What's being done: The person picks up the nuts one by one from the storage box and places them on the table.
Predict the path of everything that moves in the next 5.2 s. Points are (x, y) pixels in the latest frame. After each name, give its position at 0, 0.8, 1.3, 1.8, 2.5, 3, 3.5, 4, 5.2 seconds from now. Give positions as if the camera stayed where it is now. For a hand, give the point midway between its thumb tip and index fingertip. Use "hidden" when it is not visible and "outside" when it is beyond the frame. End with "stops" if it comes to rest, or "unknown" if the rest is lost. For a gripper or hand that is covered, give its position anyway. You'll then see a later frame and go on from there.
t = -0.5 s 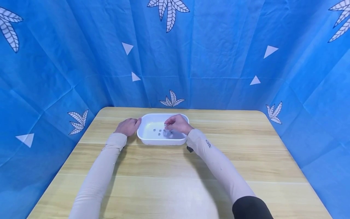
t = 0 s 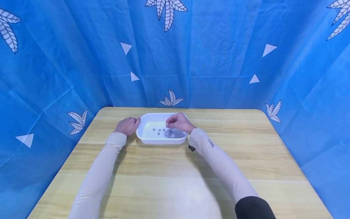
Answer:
small metal nut: (167, 124) (171, 125) (174, 125) (179, 123) (191, 121) (200, 124) (203, 129) stops
right hand: (164, 125) (168, 126) (171, 125) (176, 124) (189, 122) (198, 125) (201, 130) (201, 133) (200, 134)

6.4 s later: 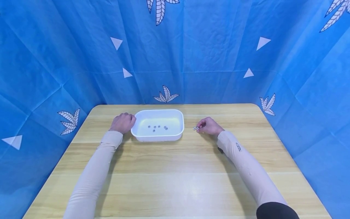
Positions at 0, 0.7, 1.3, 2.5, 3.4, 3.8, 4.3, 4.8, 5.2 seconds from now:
right hand: (195, 131) (193, 116) (179, 111) (155, 124) (154, 131) (152, 132) (151, 133) (152, 134) (152, 135)

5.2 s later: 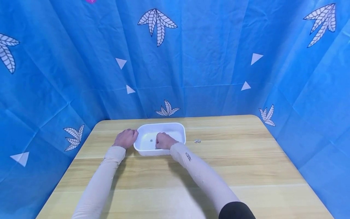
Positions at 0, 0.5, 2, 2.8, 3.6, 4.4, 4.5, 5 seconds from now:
right hand: (155, 148) (154, 146) (153, 144) (154, 145) (153, 144) (157, 139) stops

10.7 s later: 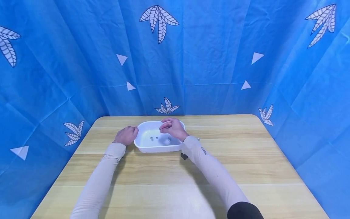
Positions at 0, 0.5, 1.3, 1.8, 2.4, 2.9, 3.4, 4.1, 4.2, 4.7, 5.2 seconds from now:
small metal nut: (161, 131) (163, 131) (172, 128) (182, 126) (194, 130) (199, 136) (201, 138) stops
right hand: (158, 127) (161, 127) (170, 124) (180, 123) (193, 127) (198, 132) (199, 136) (199, 137) (199, 137) (200, 136) (197, 128)

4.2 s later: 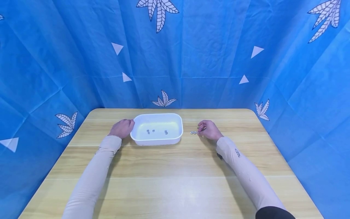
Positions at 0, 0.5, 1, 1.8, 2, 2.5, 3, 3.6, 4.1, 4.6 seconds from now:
right hand: (196, 131) (197, 131) (195, 122) (173, 122) (170, 123) (166, 129) (166, 130) (165, 133) (165, 134) (161, 134)

